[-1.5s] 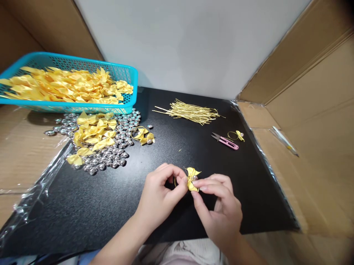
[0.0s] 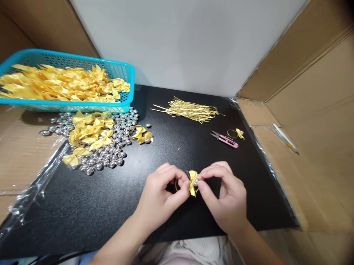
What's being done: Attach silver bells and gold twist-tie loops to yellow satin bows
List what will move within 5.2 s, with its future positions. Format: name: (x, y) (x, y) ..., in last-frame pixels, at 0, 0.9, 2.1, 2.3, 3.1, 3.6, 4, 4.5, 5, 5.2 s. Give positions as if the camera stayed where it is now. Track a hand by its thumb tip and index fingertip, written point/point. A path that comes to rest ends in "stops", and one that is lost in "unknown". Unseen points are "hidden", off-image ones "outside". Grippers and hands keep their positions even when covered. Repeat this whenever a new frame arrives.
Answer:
yellow satin bow with silver bell and gold twist-tie loop: (193, 183) (198, 186) (188, 176) (187, 175) (189, 175) (189, 175) (188, 174) (190, 175) (191, 174) (193, 180)
left hand: (185, 181)/(186, 189) (189, 184)/(191, 192) (191, 172)/(192, 171) (192, 176)/(191, 174) (187, 181)/(190, 175) (186, 179)/(189, 174) (186, 177)/(188, 173) (187, 171)/(188, 170) (190, 178)/(191, 166) (188, 183)/(196, 172)
right hand: (202, 178)/(202, 181) (196, 169)/(197, 171) (198, 177)/(194, 182) (198, 178)/(192, 182) (196, 179)/(191, 185) (202, 180)/(201, 186) (209, 177)/(211, 180) (215, 167)/(217, 169) (209, 181)/(205, 181) (201, 182)/(199, 178)

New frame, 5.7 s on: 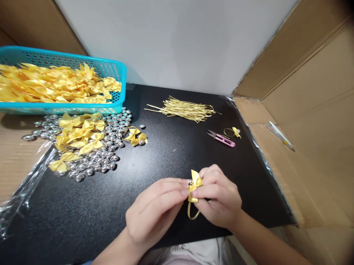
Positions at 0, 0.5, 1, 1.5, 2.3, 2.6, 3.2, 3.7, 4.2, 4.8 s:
yellow satin bow with silver bell and gold twist-tie loop: (194, 186) (196, 188) (192, 184) (191, 185) (190, 181) (189, 181) (192, 188) (191, 189) (193, 190) (189, 180)
left hand: (181, 197)/(190, 197) (185, 196)/(195, 197) (184, 179)/(185, 191) (183, 180)/(184, 186) (183, 179)/(182, 187) (185, 186)/(184, 190) (184, 194)/(188, 202) (186, 198)/(189, 208) (188, 200)/(193, 197) (190, 183)/(189, 181)
right hand: (194, 190)/(193, 199) (200, 194)/(200, 204) (196, 180)/(195, 181) (196, 182)/(190, 174) (195, 175)/(195, 179) (195, 174)/(194, 180) (194, 187)/(196, 190) (202, 194)/(203, 202) (198, 189)/(199, 190) (190, 174)/(191, 175)

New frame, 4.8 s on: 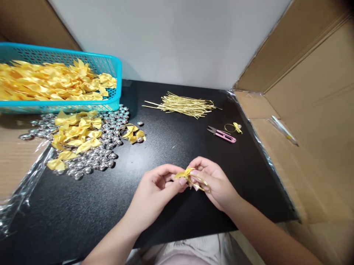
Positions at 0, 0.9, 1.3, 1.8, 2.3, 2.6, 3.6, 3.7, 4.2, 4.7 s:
left hand: (189, 180)/(188, 178) (181, 186)/(185, 189) stops
right hand: (189, 171)/(190, 172) (192, 178)/(193, 183) (192, 174)/(192, 178) (192, 174)/(190, 179) (190, 175)/(188, 180) (191, 177)/(190, 183) (191, 175)/(188, 179) (191, 175)/(188, 179) (191, 175)/(188, 179) (190, 179)/(189, 183)

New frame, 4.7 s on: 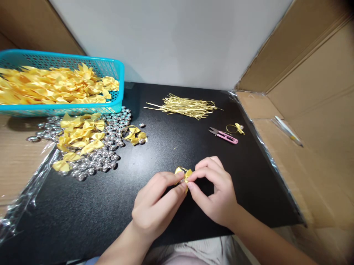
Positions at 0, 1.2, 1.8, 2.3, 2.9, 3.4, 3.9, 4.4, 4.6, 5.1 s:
yellow satin bow with silver bell and gold twist-tie loop: (185, 175) (184, 176) (183, 176) (182, 173) (187, 178) (182, 189) (181, 194) (188, 185) (189, 181) (185, 177)
left hand: (181, 187)/(185, 190) (181, 185)/(184, 192) (181, 184)/(185, 190) (180, 172)/(171, 169) (186, 174)/(181, 179) (186, 178)/(184, 177) (186, 177)/(182, 188) (192, 185)/(189, 184) (190, 181)/(187, 180) (186, 183)/(183, 176)
right hand: (191, 180)/(191, 185) (190, 178)/(190, 182) (188, 180)/(190, 187) (183, 185)/(187, 177) (203, 170)/(193, 173) (185, 186)/(185, 184) (182, 188)/(185, 191) (189, 177)/(187, 178) (199, 174)/(198, 176) (192, 177)/(189, 179)

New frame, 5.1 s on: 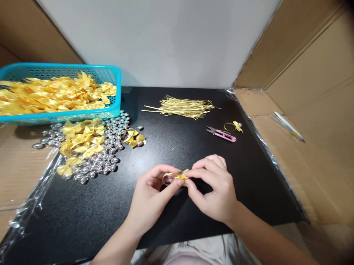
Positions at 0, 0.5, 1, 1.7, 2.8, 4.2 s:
yellow satin bow with silver bell and gold twist-tie loop: (182, 177) (184, 176) (184, 177) (182, 175) (189, 150) (189, 154)
left hand: (184, 183)/(180, 176) (183, 180)/(177, 170) (181, 181)/(179, 181) (181, 180)/(178, 176) (191, 154)/(184, 149) (187, 158)/(190, 153)
right hand: (189, 177)/(186, 179) (189, 177)/(190, 184) (190, 175)/(187, 180) (190, 174)/(186, 179) (195, 149)/(195, 155) (197, 154)/(196, 161)

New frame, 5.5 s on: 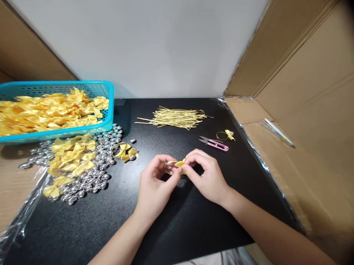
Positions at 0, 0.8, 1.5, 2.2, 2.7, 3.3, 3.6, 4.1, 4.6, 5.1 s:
yellow satin bow with silver bell and gold twist-tie loop: (180, 164) (180, 164) (182, 170) (185, 171) (181, 170) (182, 168) (181, 167) (182, 169) (181, 171) (182, 174)
left hand: (182, 169)/(175, 165) (187, 169)/(179, 166) (183, 170)/(178, 174) (183, 179)/(184, 184) (180, 174)/(179, 181) (181, 170)/(178, 177) (180, 170)/(176, 178) (181, 171)/(177, 179) (181, 171)/(173, 177) (183, 172)/(174, 179)
right hand: (185, 165)/(185, 171) (185, 165)/(186, 171) (184, 167)/(188, 175) (188, 171)/(193, 175) (185, 172)/(187, 171) (187, 167)/(188, 174) (184, 168)/(185, 171) (186, 168)/(189, 175) (182, 170)/(187, 176) (184, 178)/(190, 179)

